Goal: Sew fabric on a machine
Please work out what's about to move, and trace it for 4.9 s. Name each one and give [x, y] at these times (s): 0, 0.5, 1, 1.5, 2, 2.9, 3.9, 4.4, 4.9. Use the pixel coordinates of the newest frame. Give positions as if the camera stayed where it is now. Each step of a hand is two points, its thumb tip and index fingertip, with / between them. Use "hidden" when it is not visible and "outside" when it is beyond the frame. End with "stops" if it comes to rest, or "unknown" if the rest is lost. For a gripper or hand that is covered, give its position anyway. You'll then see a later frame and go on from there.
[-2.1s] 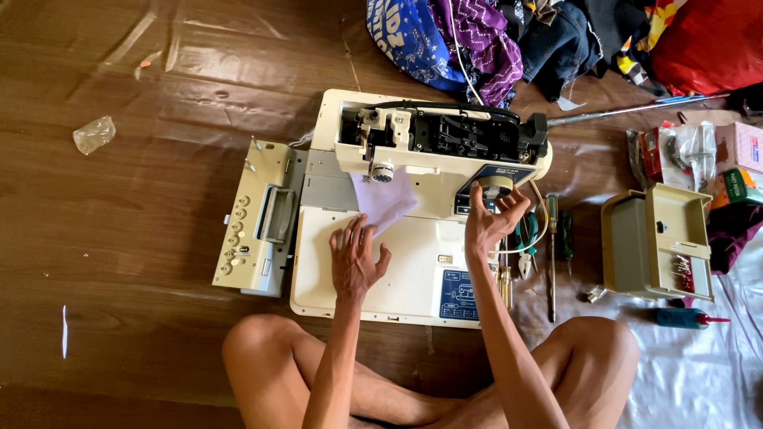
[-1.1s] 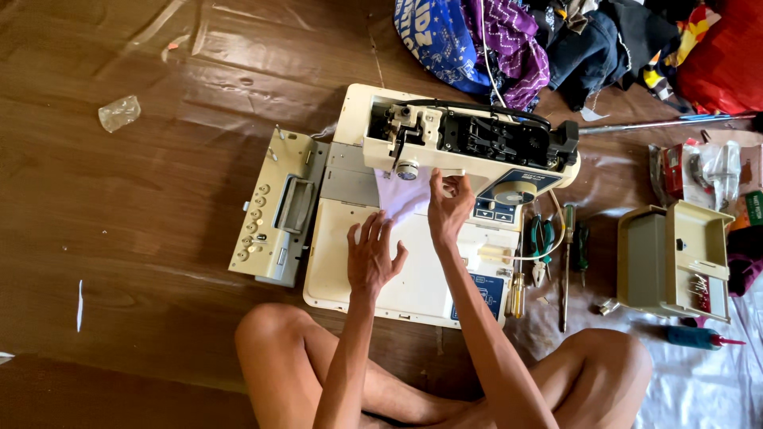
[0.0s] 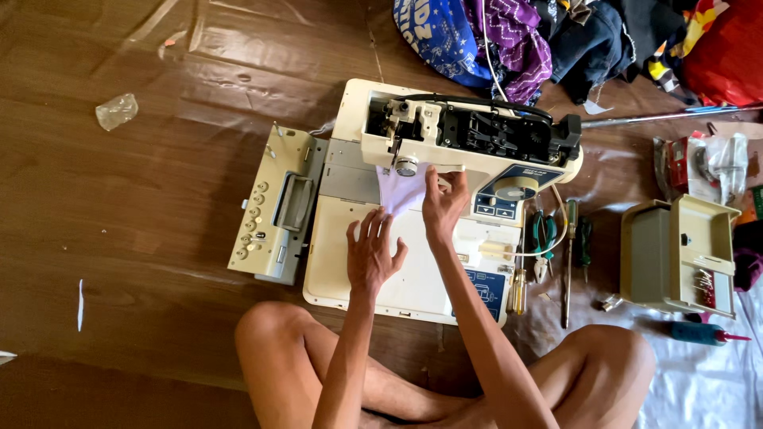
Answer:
pale lilac fabric piece: [401, 189] [402, 188] [401, 189] [400, 189] [399, 189] [405, 183] [401, 197] [394, 206] [398, 211]
left hand: [399, 238]/[392, 217] [399, 239]/[392, 215] [400, 238]/[393, 214] [399, 238]/[393, 212] [400, 239]/[392, 213] [398, 239]/[392, 213] [398, 241]/[390, 233] [398, 238]/[389, 217] [398, 238]/[390, 220]
right hand: [433, 168]/[441, 169] [433, 165]/[439, 170] [418, 175]/[429, 174] [410, 183]/[429, 175] [452, 174]/[449, 178] [486, 221]/[496, 212] [434, 222]/[435, 203] [427, 200]/[421, 188] [422, 167]/[418, 168]

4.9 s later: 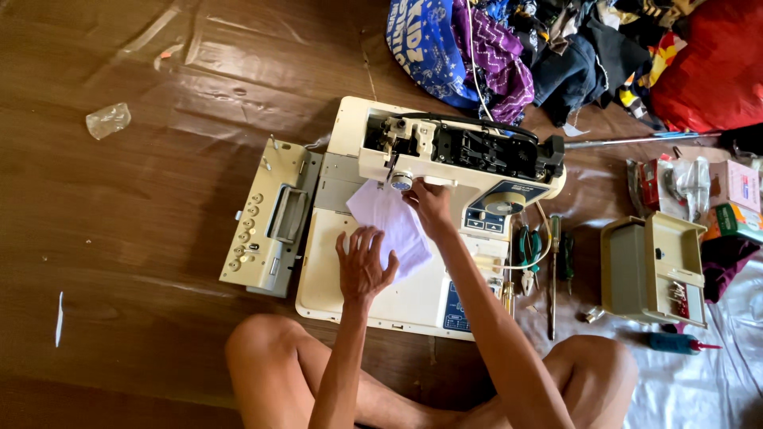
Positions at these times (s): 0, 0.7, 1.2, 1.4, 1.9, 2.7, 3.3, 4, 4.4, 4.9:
right hand: [413, 183]/[409, 184] [433, 270]/[442, 246] [494, 220]/[519, 215] [499, 207]/[510, 199] [510, 155]/[551, 140] [506, 153]/[552, 139] [511, 158]/[553, 142] [506, 153]/[552, 140] [504, 150]/[552, 139] [510, 158]/[551, 145]

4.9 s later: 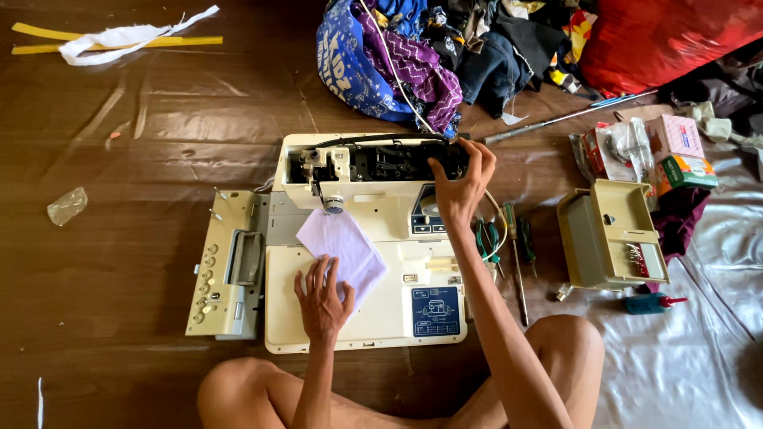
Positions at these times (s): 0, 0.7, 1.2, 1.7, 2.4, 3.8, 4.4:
right hand: [428, 161]/[459, 142] [424, 157]/[462, 141] [423, 156]/[462, 141] [367, 209]/[362, 205] [345, 213]/[356, 204] [356, 261]/[355, 254] [356, 261]/[353, 254]

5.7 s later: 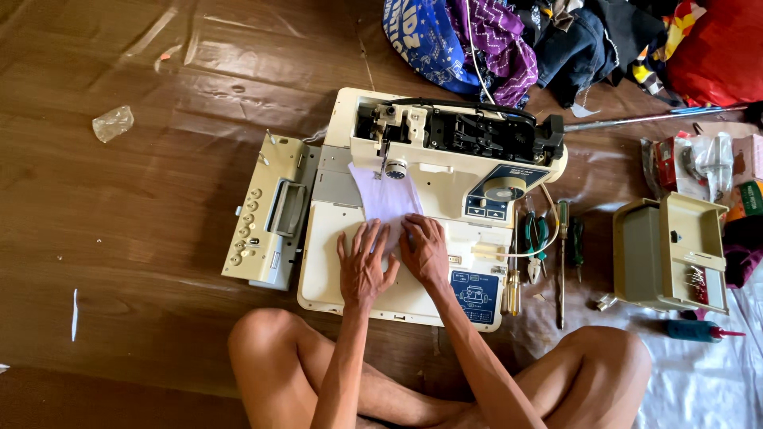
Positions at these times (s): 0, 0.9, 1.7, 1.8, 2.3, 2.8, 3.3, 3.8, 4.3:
right hand: [403, 233]/[401, 224] [400, 185]/[418, 171] [488, 187]/[527, 186] [489, 187]/[529, 185] [429, 167]/[420, 161] [419, 165]/[418, 158] [425, 155]/[433, 150] [386, 184]/[407, 166] [402, 182]/[415, 168]

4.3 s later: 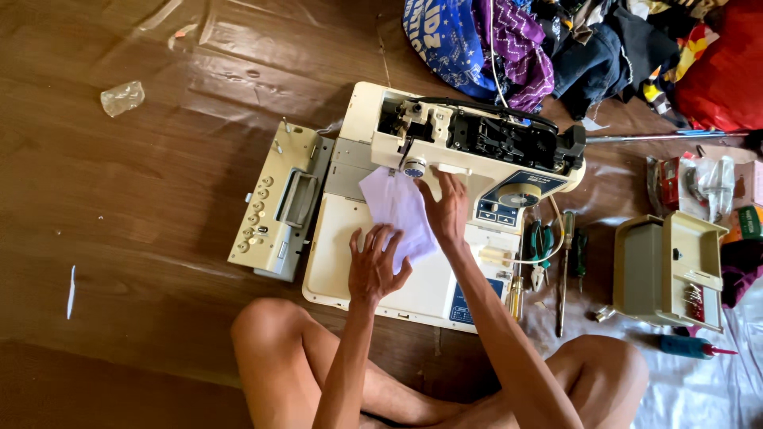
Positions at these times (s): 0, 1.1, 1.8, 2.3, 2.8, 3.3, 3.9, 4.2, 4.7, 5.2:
pale lilac fabric piece: [398, 213] [396, 207] [397, 205] [399, 203] [399, 201] [399, 200] stops
right hand: [417, 181]/[430, 167] [418, 225]/[417, 220] [420, 224]/[418, 218] [422, 224]/[419, 218] [422, 224]/[419, 217] [422, 223]/[419, 217] [422, 225]/[421, 223] [422, 225]/[419, 222] [444, 168]/[446, 175] [440, 172]/[449, 172]

